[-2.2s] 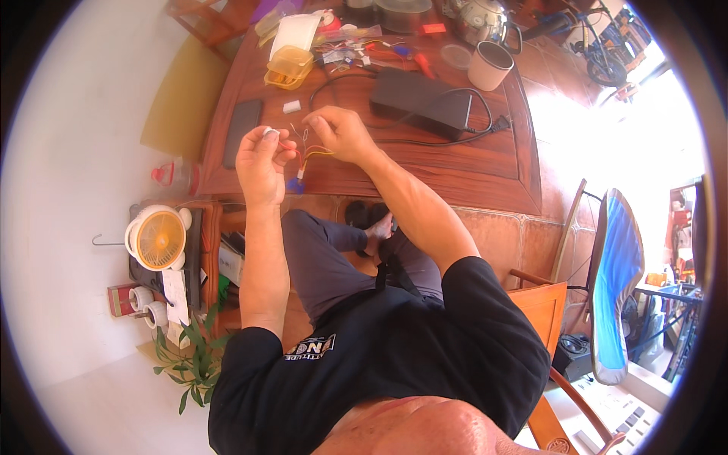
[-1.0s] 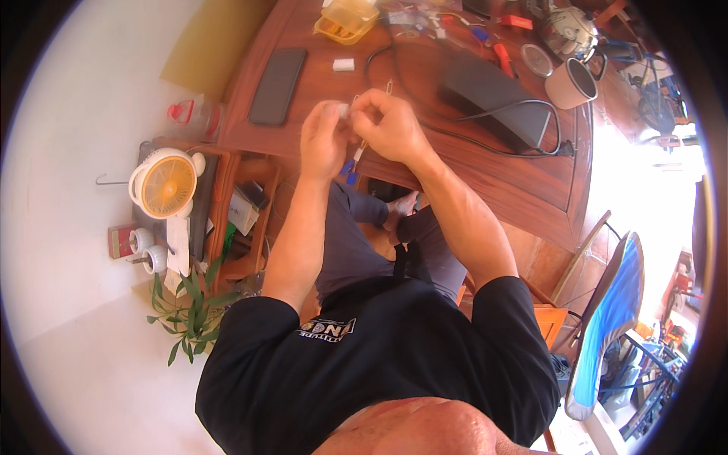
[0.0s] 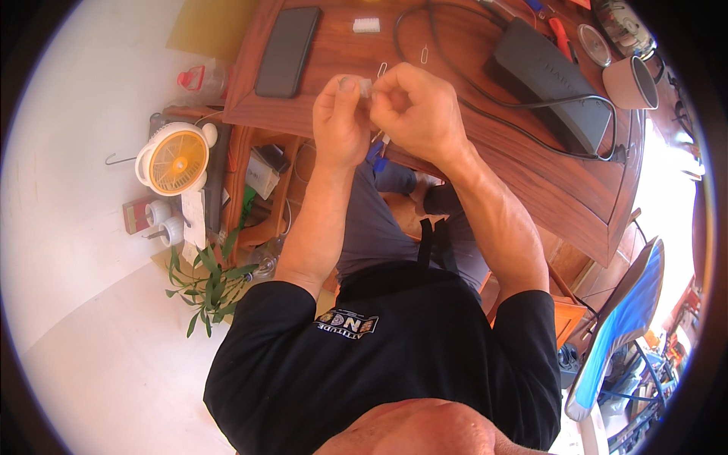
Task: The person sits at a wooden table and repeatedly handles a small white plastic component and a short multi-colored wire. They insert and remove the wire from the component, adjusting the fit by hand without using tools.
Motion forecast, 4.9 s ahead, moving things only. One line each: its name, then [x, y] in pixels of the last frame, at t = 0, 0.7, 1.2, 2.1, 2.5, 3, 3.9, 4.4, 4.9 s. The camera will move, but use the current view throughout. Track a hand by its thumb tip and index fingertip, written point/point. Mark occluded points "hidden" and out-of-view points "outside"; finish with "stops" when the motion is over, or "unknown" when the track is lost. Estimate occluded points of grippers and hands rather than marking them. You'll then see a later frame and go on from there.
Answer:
small white plastic connector: [365, 86] [367, 86] [363, 79] [354, 85] [352, 82] [354, 80] [352, 81] [347, 81] [313, 106]
multi-colored wire harness with blue plugs: [384, 138] [386, 138] [385, 136] [381, 131] [380, 133] [381, 130] [382, 130] [418, 109] [376, 131]
left hand: [339, 81]/[363, 85] [343, 79]/[367, 84] [340, 74]/[366, 78] [335, 69]/[359, 86] [332, 69]/[358, 81] [330, 66]/[361, 75] [332, 69]/[356, 77] [329, 67]/[349, 82] [296, 86]/[320, 98]
right hand: [377, 96]/[385, 94] [378, 94]/[384, 90] [375, 92]/[380, 87] [370, 92]/[375, 84] [369, 94]/[369, 81] [374, 84]/[371, 78] [368, 83]/[367, 79] [439, 39]/[439, 16] [375, 63]/[381, 58]

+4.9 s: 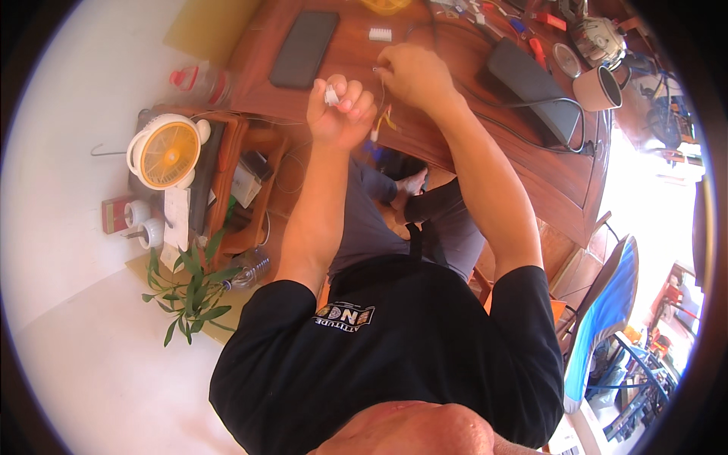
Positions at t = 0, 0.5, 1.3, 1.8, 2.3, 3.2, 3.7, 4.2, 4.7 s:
small white plastic connector: [331, 97] [378, 71] [380, 72] [381, 74] [380, 76] [383, 75] [386, 72] [386, 72] [378, 66]
left hand: [317, 77]/[340, 89] [362, 62]/[378, 62] [366, 64]/[379, 64] [368, 63]/[382, 67] [371, 63]/[380, 73] [376, 62]/[381, 77] [376, 62]/[382, 70] [373, 63]/[386, 62] [364, 66]/[376, 58]
right hand: [382, 69]/[386, 65] [410, 49]/[412, 37] [392, 77]/[394, 74] [392, 75]/[391, 71] [394, 74]/[391, 71] [395, 72]/[394, 71] [398, 71]/[396, 66] [394, 75]/[399, 71] [397, 89]/[399, 85]

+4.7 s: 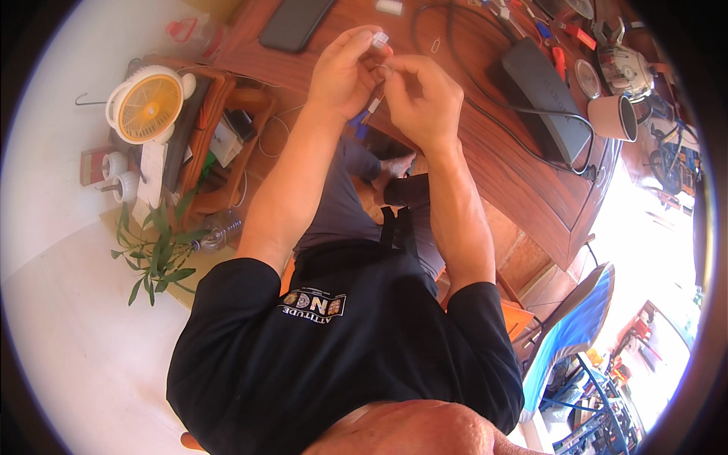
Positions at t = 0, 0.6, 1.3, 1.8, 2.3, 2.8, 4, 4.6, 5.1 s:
small white plastic connector: [379, 39] [373, 51] stops
left hand: [364, 36]/[379, 30] [353, 42]/[373, 38] stops

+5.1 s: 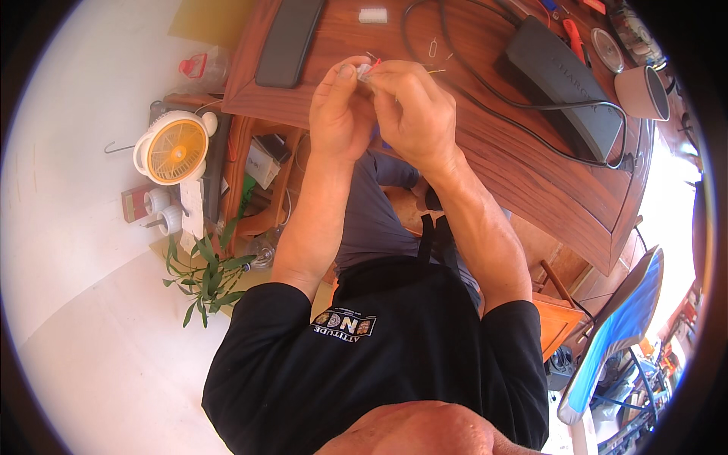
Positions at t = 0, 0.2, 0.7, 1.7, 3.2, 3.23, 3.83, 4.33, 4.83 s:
small white plastic connector: [364, 72] [363, 71] [368, 70] [383, 66] [366, 48] [366, 47] [365, 48] stops
multi-colored wire harness with blue plugs: [379, 132] [378, 132] [381, 135] [391, 106] [396, 105] [396, 105] [397, 116] stops
left hand: [343, 70]/[360, 61] [343, 70]/[360, 61] [351, 70]/[364, 60] [386, 77]/[380, 58] [359, 56]/[358, 42] [358, 56]/[357, 42] [357, 55]/[362, 43] [356, 58]/[364, 45] [363, 61]/[365, 48]
right hand: [379, 82]/[377, 79] [378, 82]/[376, 79] [384, 82]/[380, 79] [407, 71]/[409, 70] [394, 65]/[392, 50] [390, 65]/[388, 49] [379, 62]/[385, 59] stops

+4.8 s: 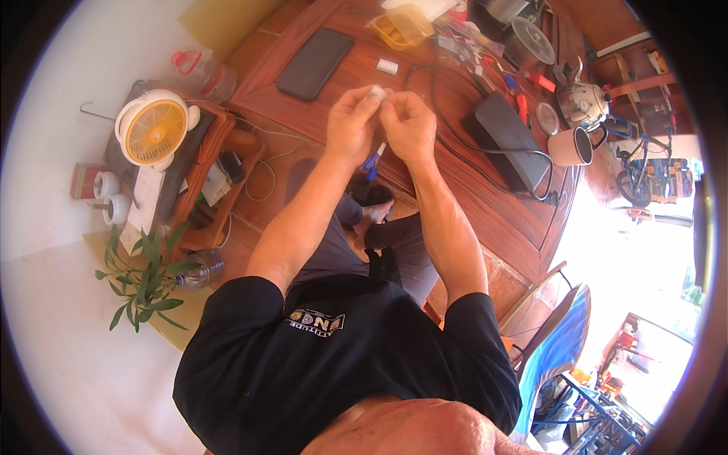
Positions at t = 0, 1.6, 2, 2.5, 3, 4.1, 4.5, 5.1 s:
small white plastic connector: [379, 92] [370, 98] [359, 92] [362, 96] [355, 101] [377, 114] stops
multi-colored wire harness with blue plugs: [381, 148] [384, 139] [379, 138] [370, 142] [366, 150] [386, 159] stops
left hand: [374, 97]/[376, 88] [372, 104]/[367, 92] [359, 99]/[354, 85] [365, 100]/[364, 88] [356, 106]/[354, 95] [380, 121]/[375, 103] stops
right hand: [383, 103]/[385, 103] [425, 133]/[425, 123] [410, 122]/[415, 118] [411, 82]/[411, 76] [397, 101]/[392, 92] [400, 115]/[397, 108] stops

